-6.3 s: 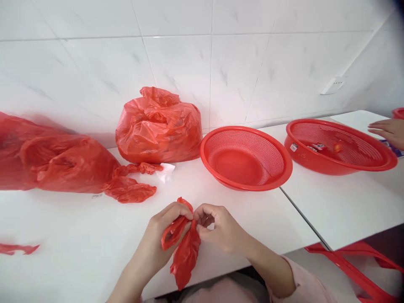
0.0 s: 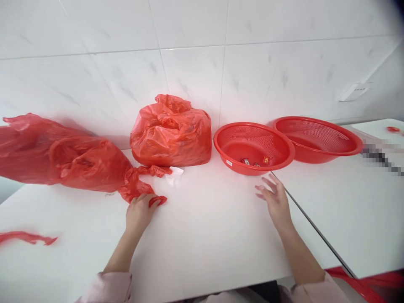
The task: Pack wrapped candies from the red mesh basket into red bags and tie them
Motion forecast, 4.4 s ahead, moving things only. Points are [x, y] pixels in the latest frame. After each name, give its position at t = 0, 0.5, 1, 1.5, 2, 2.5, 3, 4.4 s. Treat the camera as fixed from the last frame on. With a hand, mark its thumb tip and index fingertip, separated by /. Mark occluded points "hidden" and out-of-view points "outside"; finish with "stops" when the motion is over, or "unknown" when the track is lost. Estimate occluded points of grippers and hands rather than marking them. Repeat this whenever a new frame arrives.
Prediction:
red plastic bag: [139, 190] [189, 210] [215, 206] [208, 201] [223, 204] [235, 215] [222, 212] [236, 223]
left hand: [161, 200]/[160, 200] [169, 209]/[170, 210] [193, 215]/[182, 193] [188, 205]/[186, 207] [218, 219]/[220, 212] [190, 209]/[197, 198] [172, 221]/[184, 198] [203, 224]/[207, 214]
right hand: [260, 187]/[268, 175] [220, 207]/[221, 214] [231, 226]/[221, 223] [248, 227]/[241, 225] [254, 221]/[246, 217] [279, 213]/[272, 198] [236, 190]/[235, 189] [242, 193]/[232, 190]

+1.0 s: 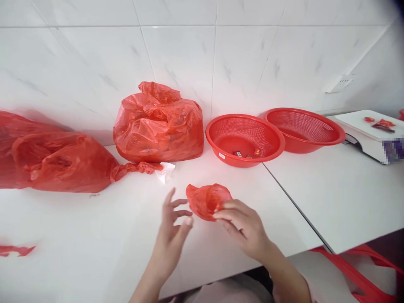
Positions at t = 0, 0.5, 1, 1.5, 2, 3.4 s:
red plastic bag: [208, 201] [202, 196] [217, 199] [229, 208] [216, 206] [230, 217]
left hand: [186, 212]/[173, 189] [180, 201]/[179, 203] [212, 214]/[214, 206] [183, 204]/[190, 193] [165, 218]/[176, 194] [197, 219]/[201, 208]
right hand: [226, 220]/[215, 217] [242, 219]/[235, 218] [248, 213]/[240, 209] [272, 203]/[265, 189] [230, 183]/[228, 182] [236, 186]/[226, 184]

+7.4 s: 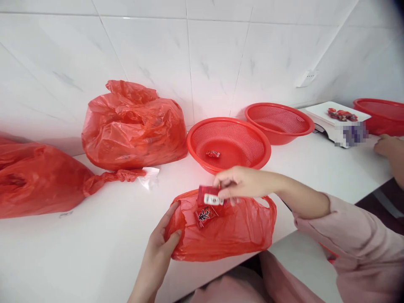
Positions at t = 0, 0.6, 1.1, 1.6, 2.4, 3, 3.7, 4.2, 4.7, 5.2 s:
red candy packet with white label: [211, 197] [216, 225] [216, 225] [216, 225] hidden hidden hidden hidden hidden hidden
red candy packet with black lettering: [213, 154] [213, 154] [220, 174] [211, 229] stops
small red candy with yellow print: hidden [236, 167] hidden hidden [218, 211] [216, 215] stops
small red candy with yellow print: hidden hidden hidden hidden hidden hidden [227, 164] [224, 235] stops
left hand: [180, 225]/[177, 202] [183, 227]/[178, 204] [179, 227]/[176, 204] [180, 230]/[176, 206] [181, 227]/[177, 204] [180, 230]/[176, 207] [180, 231]/[175, 207] [181, 230]/[175, 205] [178, 227]/[174, 207] [170, 222]/[169, 207]
right hand: [218, 198]/[218, 197] [215, 159]/[210, 152] [208, 177]/[211, 171] [233, 168]/[231, 161] [224, 192]/[232, 191] [218, 173]/[216, 173] [225, 165]/[218, 165] [227, 186]/[217, 180] [239, 162]/[227, 157] [265, 191]/[256, 174]

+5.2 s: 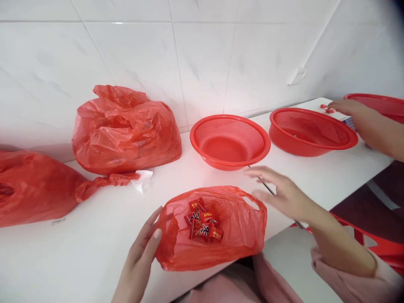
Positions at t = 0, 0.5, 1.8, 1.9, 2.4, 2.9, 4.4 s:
red plastic bag: [210, 229] [186, 227] [180, 226] [185, 221] [185, 212] [185, 226] [169, 220]
left hand: [160, 226]/[161, 211] [125, 222]/[111, 230] [161, 218]/[156, 188] [169, 223]/[155, 189] [151, 222]/[154, 220] [168, 216]/[162, 231] [162, 226]/[144, 194]
right hand: [254, 190]/[246, 174] [264, 157]/[270, 165] [167, 230]/[176, 219] [170, 211]/[180, 210] [200, 169]/[203, 165] [173, 206]/[177, 192] [173, 178]/[181, 180]

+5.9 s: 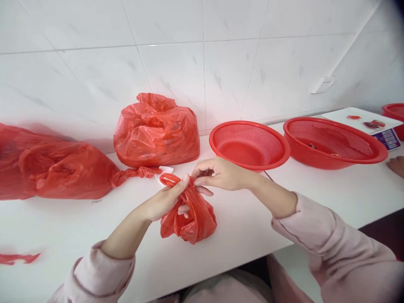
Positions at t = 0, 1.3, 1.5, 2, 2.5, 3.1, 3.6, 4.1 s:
red plastic bag: [189, 214] [192, 204] [192, 209] [191, 210] [199, 206] [233, 185] stops
red plastic bag: [136, 173] [136, 173] [136, 173] [136, 173] [136, 173] [114, 165] [164, 219] [185, 211]
left hand: [190, 174]/[210, 195] [189, 196]/[195, 187] [187, 195]/[192, 190] [191, 201]/[193, 194] [139, 192]/[147, 188] [117, 166]/[115, 170] [129, 224]/[130, 227] [121, 231]/[111, 230]
right hand: [196, 181]/[193, 183] [201, 183]/[200, 186] [202, 181]/[204, 179] [198, 191]/[199, 174] [232, 172]/[230, 169] [274, 188]/[281, 179] [195, 197]/[198, 202] [211, 191]/[219, 211]

